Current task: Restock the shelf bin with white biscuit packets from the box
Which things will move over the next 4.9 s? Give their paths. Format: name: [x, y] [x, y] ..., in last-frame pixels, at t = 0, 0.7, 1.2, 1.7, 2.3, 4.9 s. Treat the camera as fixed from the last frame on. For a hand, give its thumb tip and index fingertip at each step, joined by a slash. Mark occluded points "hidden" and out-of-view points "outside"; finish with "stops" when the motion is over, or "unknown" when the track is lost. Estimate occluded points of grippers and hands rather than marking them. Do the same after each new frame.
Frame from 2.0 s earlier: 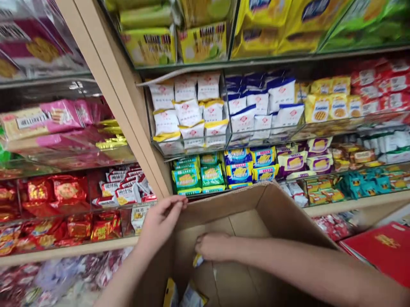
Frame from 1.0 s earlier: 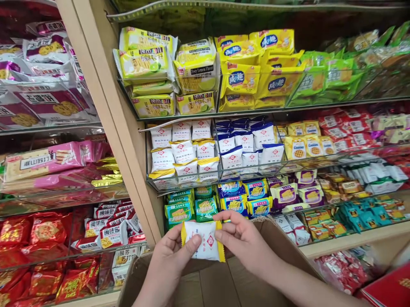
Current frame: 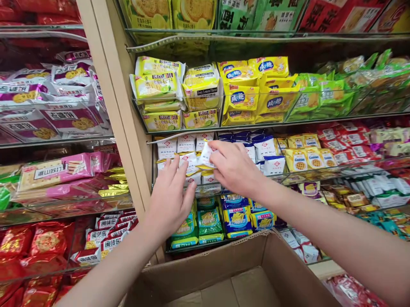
white biscuit packet with yellow edges: [206, 156] [204, 163] [205, 164] [205, 163] [203, 161] [208, 161]
left hand: [195, 184]/[188, 163] [196, 172]/[193, 155] [194, 177]/[191, 156] [193, 176]/[186, 156] [194, 164]/[185, 156] [162, 279]/[167, 255]
right hand: [216, 165]/[210, 162] [209, 161]/[208, 165] [210, 164]/[208, 167] [211, 172]/[207, 165] [193, 165]/[197, 153] outside/[175, 300]

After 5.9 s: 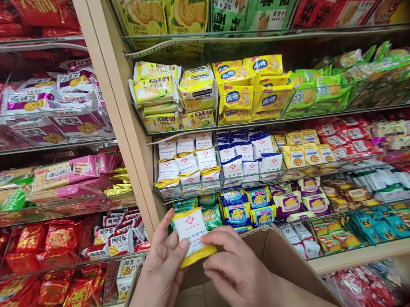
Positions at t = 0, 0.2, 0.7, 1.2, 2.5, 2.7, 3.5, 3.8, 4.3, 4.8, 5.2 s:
white biscuit packet with yellow edges: [193, 235] [192, 237] [190, 155] [188, 159] [185, 164] stops
white biscuit packet with yellow edges: hidden hidden hidden hidden hidden hidden outside [190, 281] [176, 275] [163, 209] [155, 167]
left hand: [192, 236]/[173, 210] [191, 239]/[172, 209] [175, 183]/[172, 161] [184, 166]/[186, 150] [186, 180]/[186, 161] [184, 184]/[183, 161] [180, 299]/[180, 267] [193, 291]/[191, 267] [179, 269]/[172, 249] unknown
right hand: [214, 269]/[205, 271] [208, 249]/[209, 240] [199, 162]/[203, 159] [192, 165]/[195, 160] [186, 273]/[189, 277] outside outside/[182, 288] [197, 291]/[194, 269] outside/[177, 273] [174, 181]/[174, 184] [171, 184]/[170, 186]

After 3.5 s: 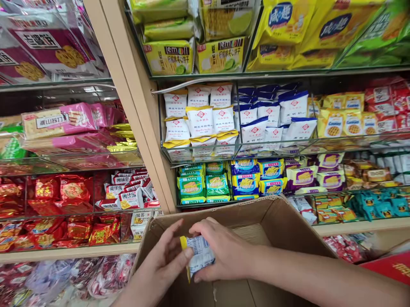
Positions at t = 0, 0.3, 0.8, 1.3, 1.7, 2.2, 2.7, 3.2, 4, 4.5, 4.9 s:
white biscuit packet with yellow edges: [199, 254] [198, 233] [185, 227] [170, 163] [158, 112] [175, 119] [179, 119] [177, 98] [183, 122] [181, 127] [171, 121]
left hand: [188, 245]/[186, 221] [201, 241]/[198, 221] [189, 223]/[180, 205] unknown
right hand: [200, 282]/[189, 237] [204, 241]/[201, 223] [201, 258]/[186, 225] [182, 138]/[182, 142] [178, 140]/[177, 144] [184, 140]/[183, 142] [193, 127]/[186, 120] [183, 107]/[177, 94] [196, 128]/[187, 112] [196, 133]/[188, 117] [200, 152]/[197, 130]

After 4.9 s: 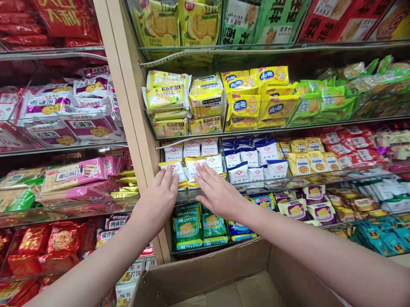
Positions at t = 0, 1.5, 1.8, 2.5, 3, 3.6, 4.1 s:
white biscuit packet with yellow edges: hidden hidden hidden [202, 297] [199, 182] [195, 170] [195, 169]
left hand: [169, 188]/[178, 173] [202, 291]/[211, 281] unknown

